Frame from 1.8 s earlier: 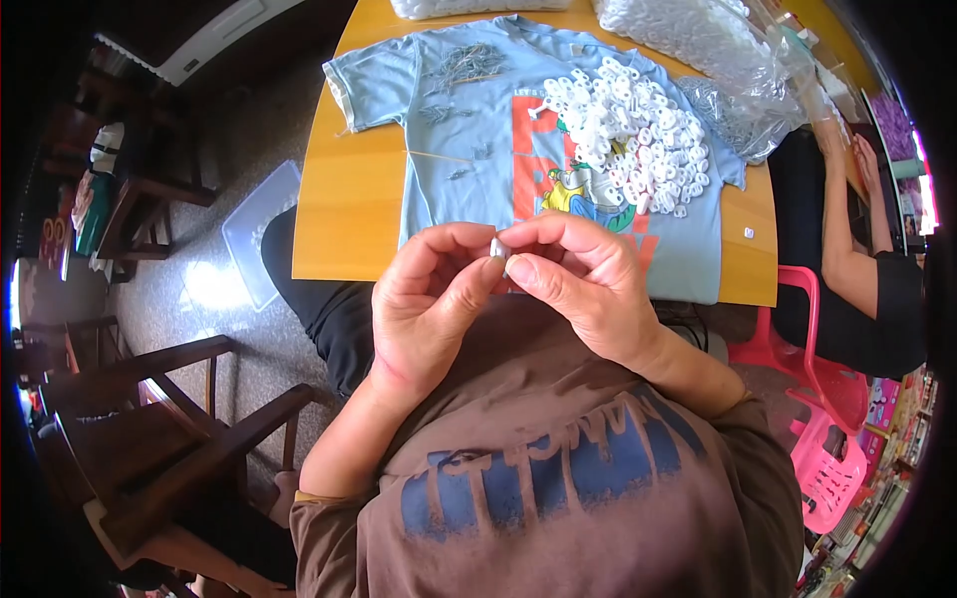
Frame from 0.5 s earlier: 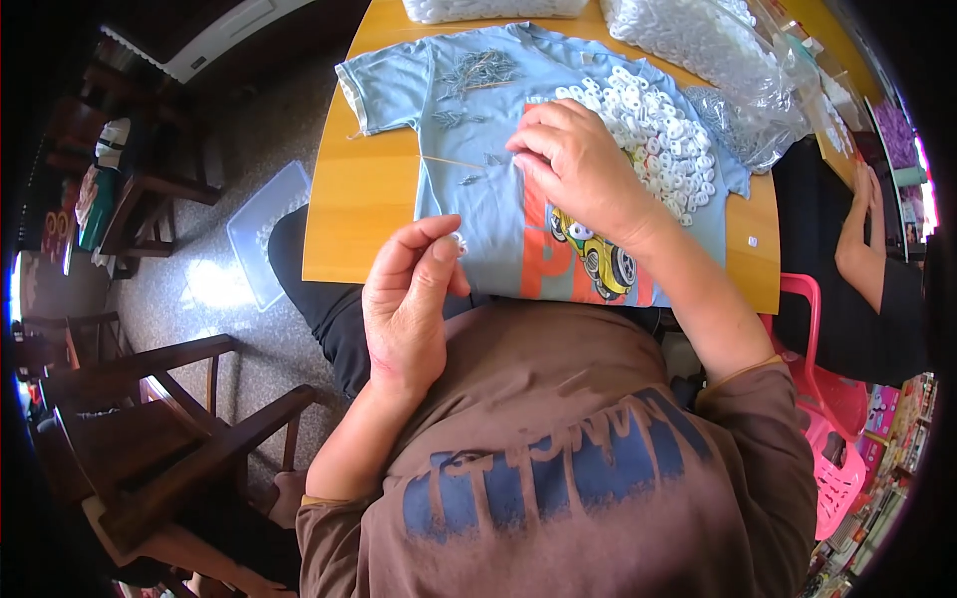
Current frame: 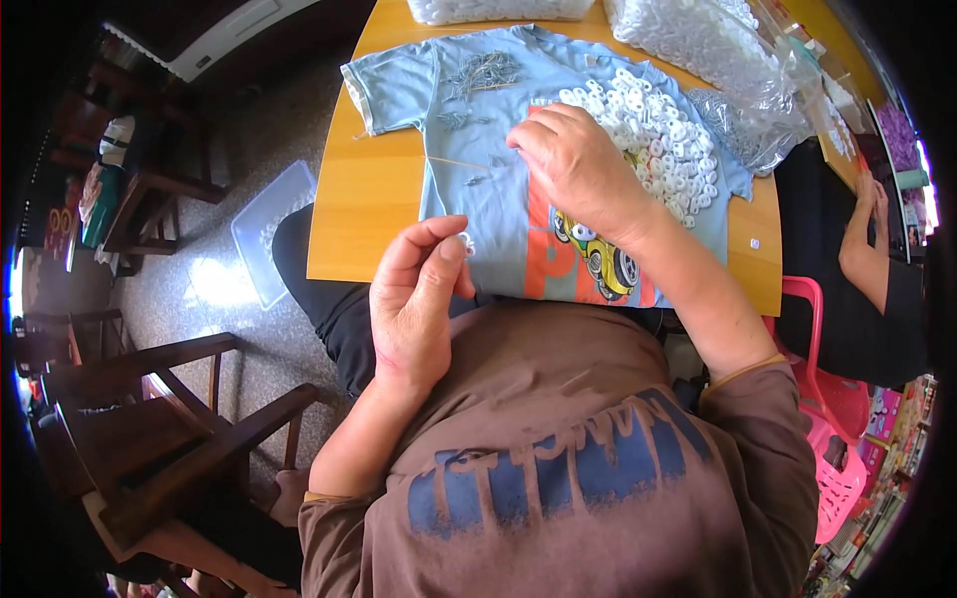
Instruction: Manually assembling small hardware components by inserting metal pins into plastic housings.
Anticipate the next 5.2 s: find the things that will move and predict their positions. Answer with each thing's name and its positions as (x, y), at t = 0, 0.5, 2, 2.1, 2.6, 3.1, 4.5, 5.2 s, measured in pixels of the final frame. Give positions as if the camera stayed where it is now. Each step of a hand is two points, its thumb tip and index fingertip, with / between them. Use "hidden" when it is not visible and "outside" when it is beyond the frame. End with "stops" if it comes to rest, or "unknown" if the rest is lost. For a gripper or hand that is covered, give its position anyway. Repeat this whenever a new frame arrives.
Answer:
small white plastic insert: (465, 242) (473, 260) hidden hidden (493, 294) (504, 300) stops
small metal spring: hidden (516, 227) (501, 272) (502, 273) (485, 267) (498, 276) hidden hidden
thin metal pin: hidden hidden hidden hidden hidden (505, 167) hidden (517, 298)
left hand: (452, 246)/(459, 223) (452, 258)/(465, 231) (498, 283)/(487, 272) (499, 285)/(487, 271) (478, 270)/(476, 267) (492, 284)/(488, 278) (497, 311)/(483, 288) (500, 308)/(488, 289)
right hand: (532, 152)/(527, 146) (536, 212)/(517, 171) (523, 262)/(512, 222) (522, 267)/(519, 217) (534, 247)/(529, 203) (520, 172)/(522, 158) unknown

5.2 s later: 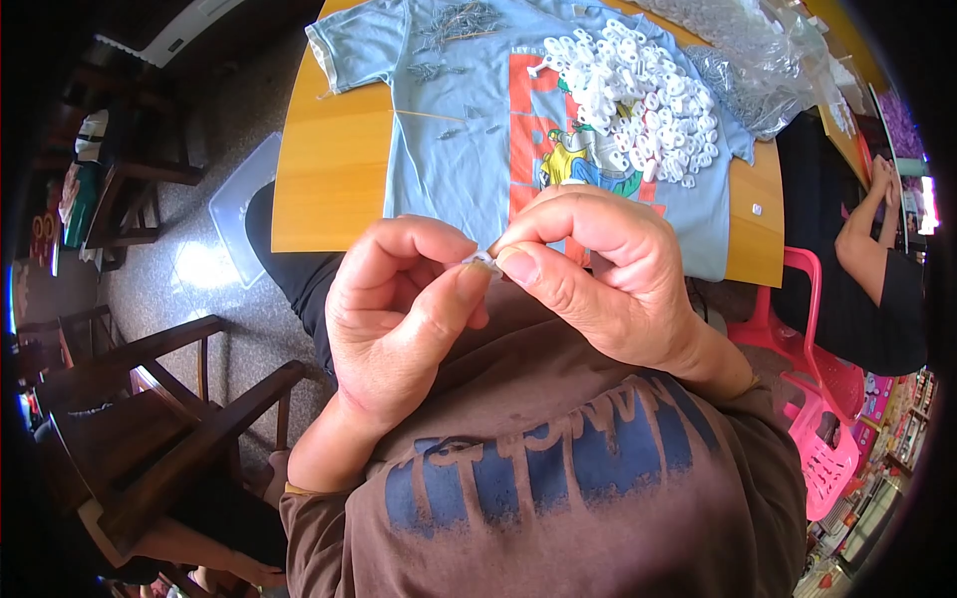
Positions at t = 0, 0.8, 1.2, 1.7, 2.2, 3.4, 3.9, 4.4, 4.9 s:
left hand: (474, 275)/(459, 252) (477, 259)/(469, 238) (480, 267)/(472, 231) (477, 263)/(467, 239) (478, 268)/(469, 238) (465, 270)/(455, 254) (467, 258)/(463, 238) stops
right hand: (513, 255)/(518, 257) (521, 243)/(519, 243) (522, 247)/(518, 243) (516, 246)/(520, 248) (522, 256)/(516, 241) (498, 258)/(510, 258) (683, 168)/(682, 147) (660, 182)/(662, 171) (661, 180)/(661, 170)

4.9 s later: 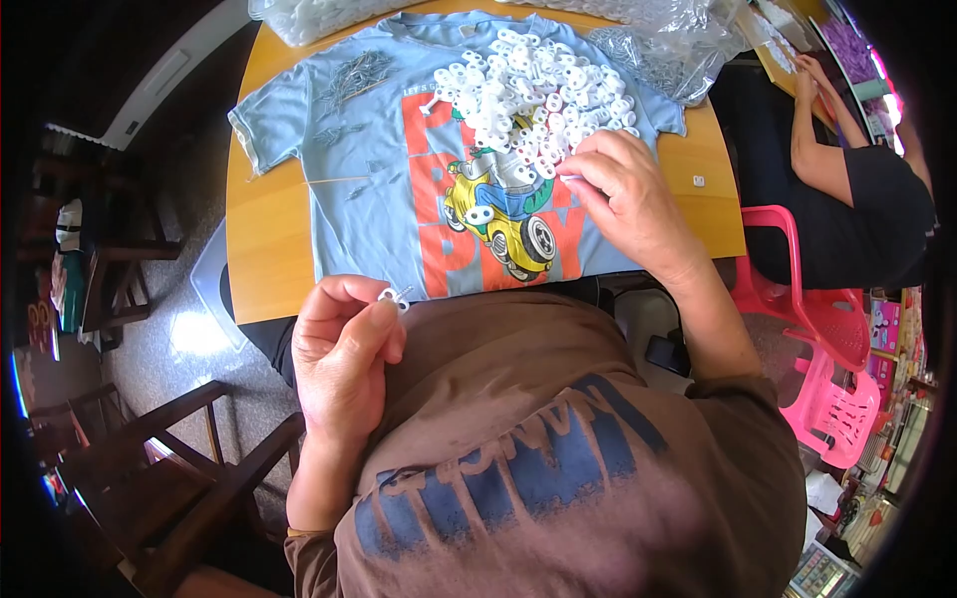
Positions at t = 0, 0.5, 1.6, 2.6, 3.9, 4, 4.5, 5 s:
small white plastic insert: (393, 300) (412, 298) (394, 313) (403, 312) (391, 296) (387, 293) (398, 311) (406, 316)
thin metal pin: (405, 292) (428, 288) (410, 301) (418, 304) hidden hidden hidden hidden
round white plastic housing: (570, 176) (493, 233) (433, 287) (428, 286) (393, 287) (398, 284) (402, 293) (406, 298)
left hand: (382, 304)/(374, 292) (392, 301)/(386, 291) (376, 316)/(369, 300) (390, 314)/(382, 298) (384, 313)/(377, 288) (380, 314)/(373, 288) (368, 328)/(367, 296) (381, 333)/(377, 266)
right hand: (577, 181)/(574, 170) (517, 221)/(483, 208) (445, 273)/(418, 266) (430, 279)/(419, 261) (411, 287)/(395, 260) (415, 298)/(390, 262) (424, 333)/(379, 262) (424, 339)/(377, 271)

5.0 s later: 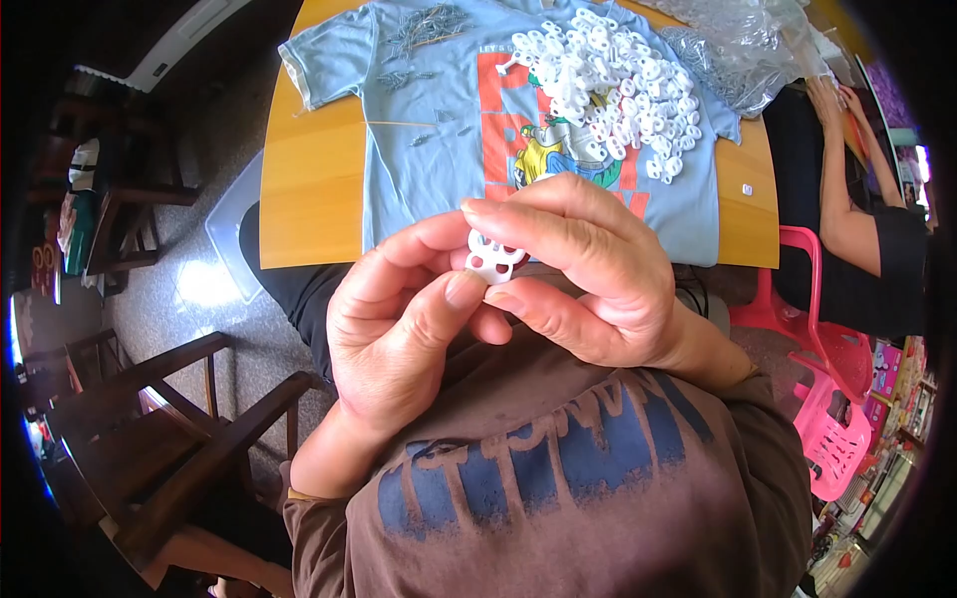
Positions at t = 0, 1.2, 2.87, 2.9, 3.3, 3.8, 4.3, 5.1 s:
small white plastic insert: (487, 268) (514, 290) (546, 319) (546, 320) hidden hidden hidden hidden
round white plastic housing: (495, 247) (514, 274) (549, 309) (549, 309) (542, 312) (541, 305) (534, 295) (536, 295)
left hand: (457, 284)/(461, 210) (496, 316)/(484, 252) (531, 342)/(509, 297) (531, 342)/(510, 298) (536, 336)/(514, 302) (527, 336)/(499, 291) (520, 324)/(496, 292) (519, 334)/(498, 281)
right hand: (507, 295)/(476, 210) (535, 330)/(476, 232) (546, 338)/(507, 269) (547, 336)/(508, 270) (545, 333)/(509, 283) (539, 337)/(505, 261) (529, 318)/(504, 266) (529, 327)/(533, 255)

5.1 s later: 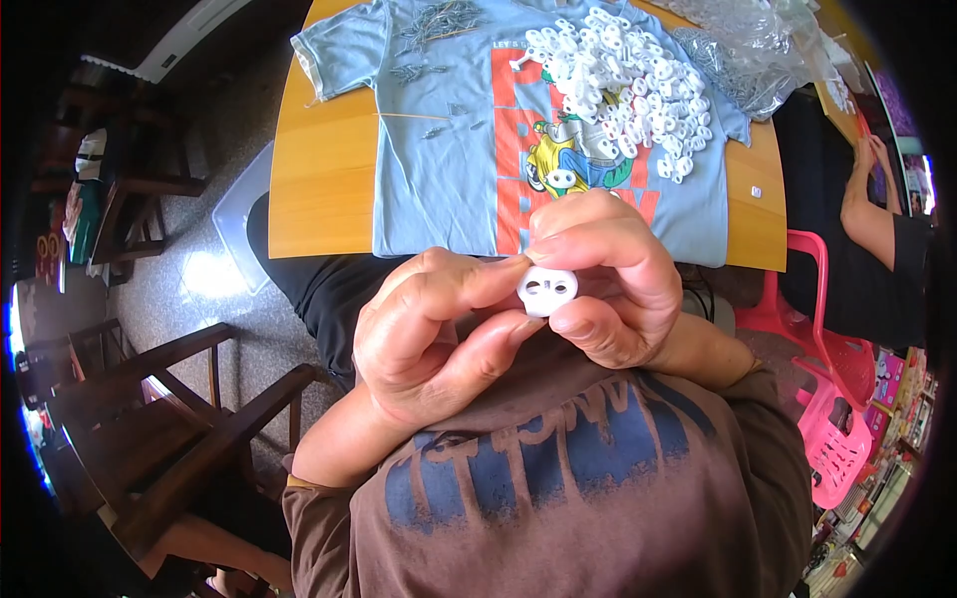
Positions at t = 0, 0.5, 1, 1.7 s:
round white plastic housing: (547, 290) (557, 292) (533, 278) (508, 245)
left hand: (529, 329)/(509, 276) (534, 321)/(521, 273) (517, 309)/(506, 273) (482, 236)/(501, 249)
right hand: (539, 323)/(546, 250) (552, 320)/(530, 249) (551, 296)/(525, 250) (513, 281)/(491, 207)

